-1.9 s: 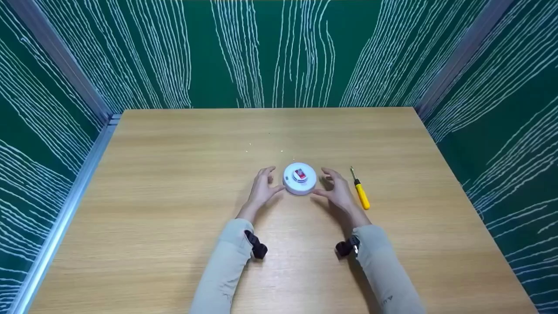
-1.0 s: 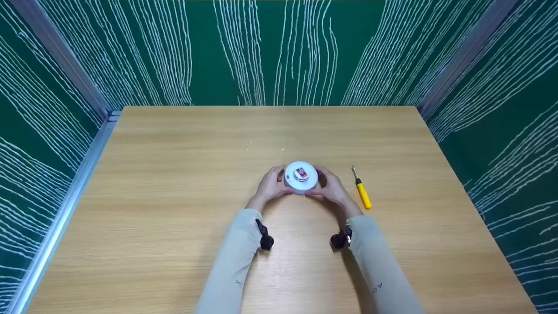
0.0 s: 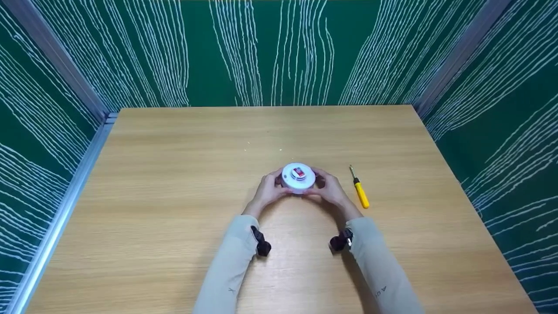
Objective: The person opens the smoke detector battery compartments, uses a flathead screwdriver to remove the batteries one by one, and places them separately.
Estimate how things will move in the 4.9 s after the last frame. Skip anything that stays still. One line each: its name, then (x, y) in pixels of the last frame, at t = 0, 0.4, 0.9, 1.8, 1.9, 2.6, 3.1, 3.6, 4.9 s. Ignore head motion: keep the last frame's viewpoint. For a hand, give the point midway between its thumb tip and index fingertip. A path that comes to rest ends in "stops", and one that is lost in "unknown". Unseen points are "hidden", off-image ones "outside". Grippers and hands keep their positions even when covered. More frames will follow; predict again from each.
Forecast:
round white smoke detector: (298, 177) (298, 179) (298, 182) (299, 191) (299, 191) (299, 191) (300, 188) (300, 196) (301, 197)
right hand: (317, 178) (319, 179) (320, 181) (321, 185) (321, 185) (321, 183) (325, 179) (323, 179) (327, 188)

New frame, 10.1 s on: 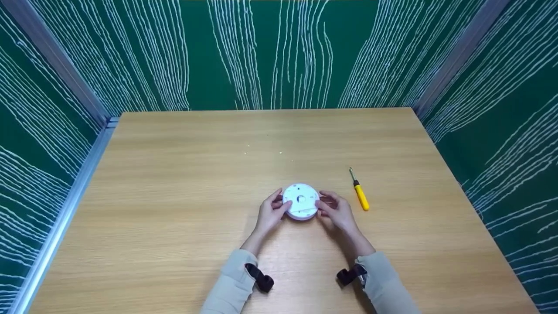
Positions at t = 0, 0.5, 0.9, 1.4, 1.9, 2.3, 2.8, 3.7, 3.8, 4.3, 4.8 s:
white oval cover plate: (301, 200) (301, 199) (301, 199) (301, 199) (301, 199) (300, 199) (301, 197) (307, 193) (307, 193) (309, 195) (320, 193)
right hand: (329, 195) (325, 193) (321, 196) (319, 196) (318, 197) (318, 197) (319, 195) (324, 191) (325, 191) (329, 194) (341, 192)

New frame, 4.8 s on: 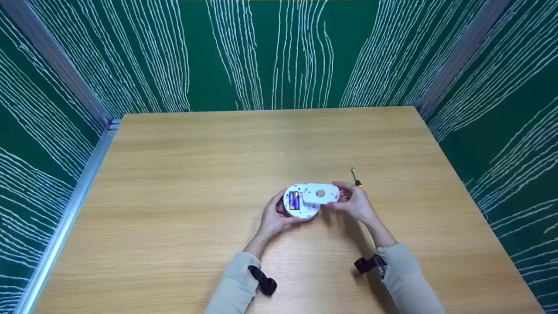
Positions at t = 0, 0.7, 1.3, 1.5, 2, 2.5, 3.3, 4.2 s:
white oval cover plate: (321, 194) (330, 184) (329, 182) stops
right hand: (342, 192) (351, 184) (349, 182) (348, 183) (344, 184) (344, 184) (346, 186) (358, 190)

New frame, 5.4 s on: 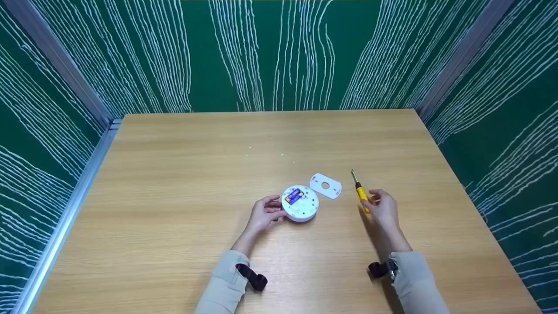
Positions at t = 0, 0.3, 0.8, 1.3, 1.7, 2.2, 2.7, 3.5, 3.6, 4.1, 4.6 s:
yellow-handled flathead screwdriver: (361, 192) (361, 192) (364, 192) (363, 192) (364, 190) (369, 189) (373, 189) (360, 190) (357, 189) (343, 195) (337, 196)
right hand: (378, 195) (378, 199) (377, 206) (379, 206) (383, 201) (391, 193) (397, 188) (387, 186) (385, 186) (370, 183) (360, 183)

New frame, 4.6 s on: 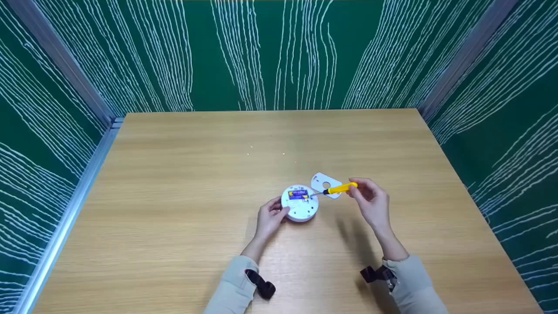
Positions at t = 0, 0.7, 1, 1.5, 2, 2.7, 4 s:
yellow-handled flathead screwdriver: (336, 189) (330, 187) (328, 186) (326, 184) (325, 184) (328, 185) (332, 192)
right hand: (361, 182) (352, 179) (349, 177) (347, 174) (343, 175) (347, 174) (357, 184)

